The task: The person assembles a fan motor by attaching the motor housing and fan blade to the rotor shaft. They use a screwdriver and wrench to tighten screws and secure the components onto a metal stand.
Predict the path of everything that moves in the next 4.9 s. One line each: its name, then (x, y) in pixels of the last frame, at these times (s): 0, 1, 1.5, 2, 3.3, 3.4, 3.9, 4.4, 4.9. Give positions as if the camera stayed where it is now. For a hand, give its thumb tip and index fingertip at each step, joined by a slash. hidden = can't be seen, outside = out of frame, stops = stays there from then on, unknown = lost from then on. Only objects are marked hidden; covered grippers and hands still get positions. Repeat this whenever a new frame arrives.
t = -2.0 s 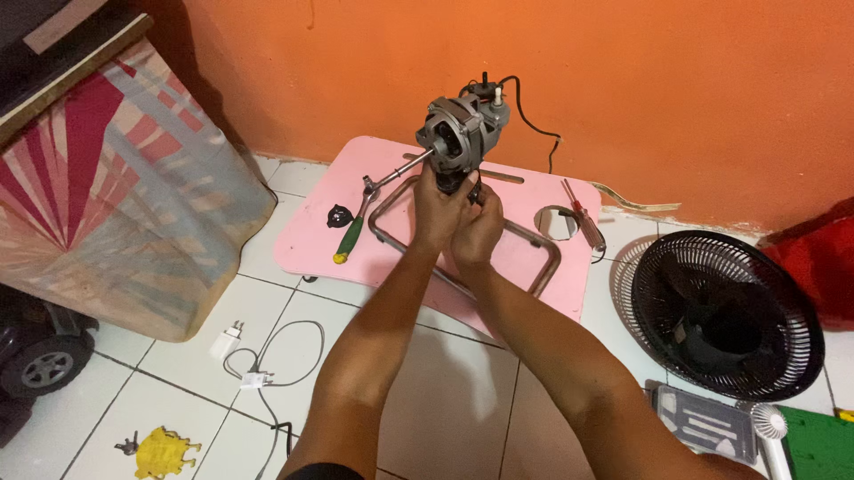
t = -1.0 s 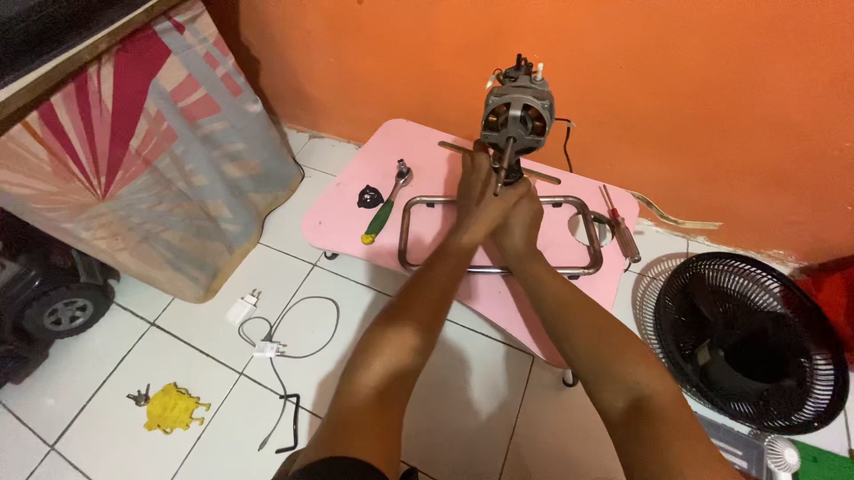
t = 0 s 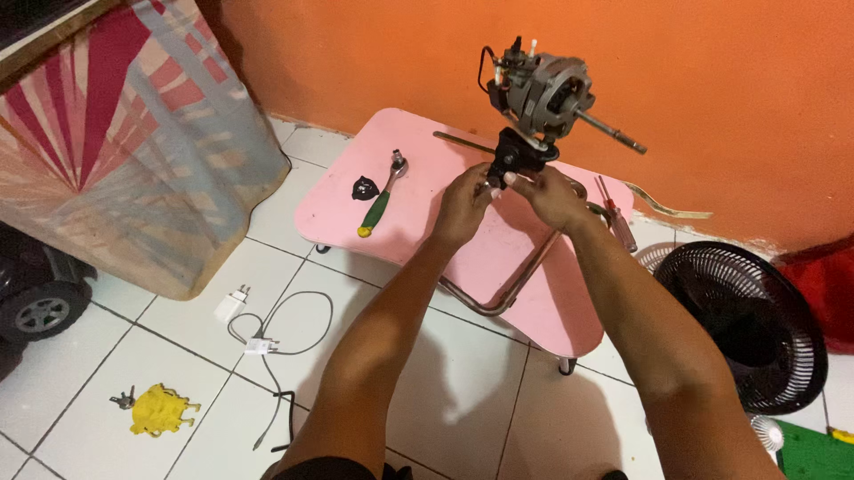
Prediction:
grey fan motor: (542, 96) (575, 77) (575, 73) (564, 92) (531, 108) stops
tubular metal fan stand: (512, 243) (528, 242) (534, 242) (518, 246) stops
black plastic ring nut: (364, 188) (364, 188) (364, 188) (364, 188) (369, 190) (369, 191) (347, 182) hidden hidden
left hand: (497, 191)/(493, 166) (523, 191)/(514, 184) (525, 186)/(520, 192) (513, 193)/(507, 195) (371, 204)/(371, 182) (369, 204)/(368, 186) (352, 188)/(344, 182) (362, 203)/(365, 194) (367, 202)/(368, 198)
right hand: (508, 179)/(516, 169) (538, 161)/(531, 162) (544, 152)/(532, 162) (524, 186)/(529, 167) (502, 189)/(507, 170) stops

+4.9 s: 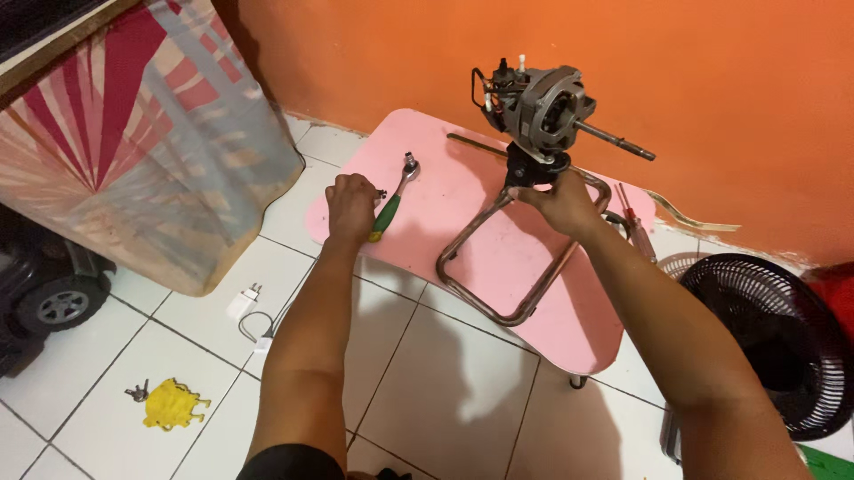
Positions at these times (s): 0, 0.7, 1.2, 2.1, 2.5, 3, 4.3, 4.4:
grey fan motor: (540, 111) (540, 115) (547, 107) (543, 111) (546, 111) (521, 102) (546, 119) (546, 120)
left hand: (374, 201)/(375, 197) (400, 174)/(403, 167) (502, 200)/(503, 195) (502, 194)/(497, 191) (505, 196)/(503, 195) (504, 198)/(501, 196) stops

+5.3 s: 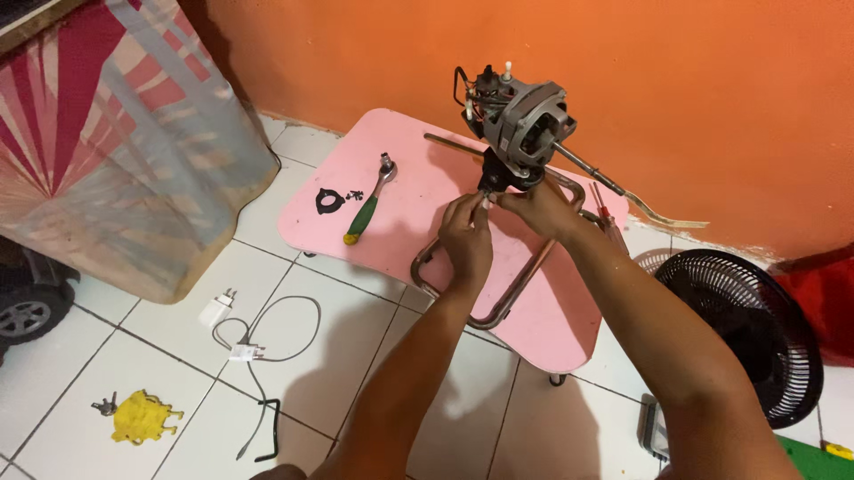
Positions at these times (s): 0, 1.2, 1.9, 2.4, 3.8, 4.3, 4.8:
grey fan motor: (524, 123) (519, 117) (514, 112) (515, 107) (526, 115) (526, 118) (503, 112)
small metal screw: (484, 199) (485, 199) (485, 282) hidden (481, 195) stops
left hand: (484, 203)/(483, 194) (483, 206)/(471, 183) (465, 203)/(465, 196) (480, 306)/(486, 288) (482, 200)/(480, 189) stops

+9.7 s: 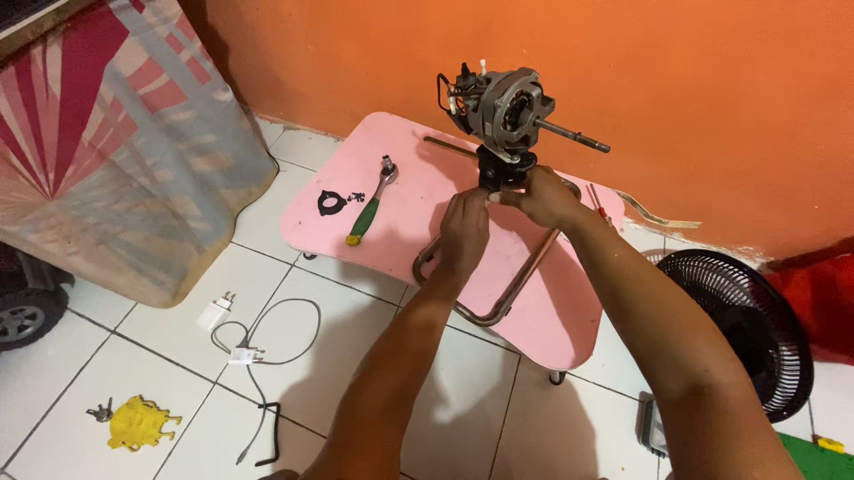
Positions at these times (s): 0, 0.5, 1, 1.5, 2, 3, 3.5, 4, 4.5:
grey fan motor: (504, 111) (503, 110) (498, 107) (514, 114) (506, 125) (511, 126) (485, 94) (485, 88) (493, 120)
tubular metal fan stand: (496, 249) (496, 248) (496, 248) (497, 246) (495, 248) (487, 246) (484, 226) (482, 222) (479, 247)
left hand: (482, 204)/(483, 191) (480, 203)/(480, 194) (481, 202)/(482, 192) (485, 191)/(484, 170) (473, 191)/(478, 169) (475, 202)/(471, 178) (468, 182)/(473, 170) (463, 182)/(470, 171) (486, 208)/(471, 193)
right hand: (495, 202)/(494, 181) (493, 202)/(495, 181) (495, 200)/(495, 178) (494, 198)/(494, 176) (479, 200)/(487, 183) (477, 182)/(479, 180) (467, 158)/(476, 167) (466, 152)/(477, 173) (492, 201)/(492, 216)

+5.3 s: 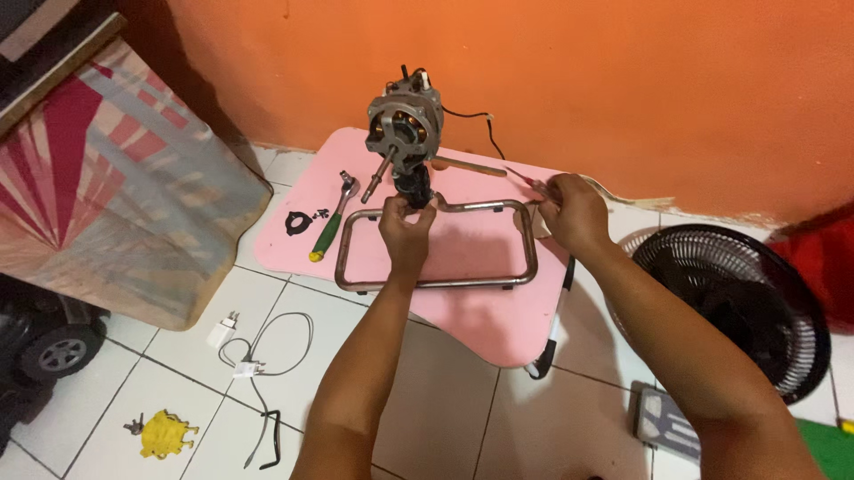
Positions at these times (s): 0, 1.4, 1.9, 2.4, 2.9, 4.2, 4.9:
red-handled screwdriver: (539, 188) (502, 191) (501, 193) (504, 185) (500, 185) (491, 186) (487, 192)
right hand: (541, 202)/(546, 188) (504, 192)/(505, 185) (508, 194)/(507, 200) (506, 193)/(515, 183) (505, 188)/(512, 185) (507, 191)/(511, 185) (510, 194)/(512, 188)

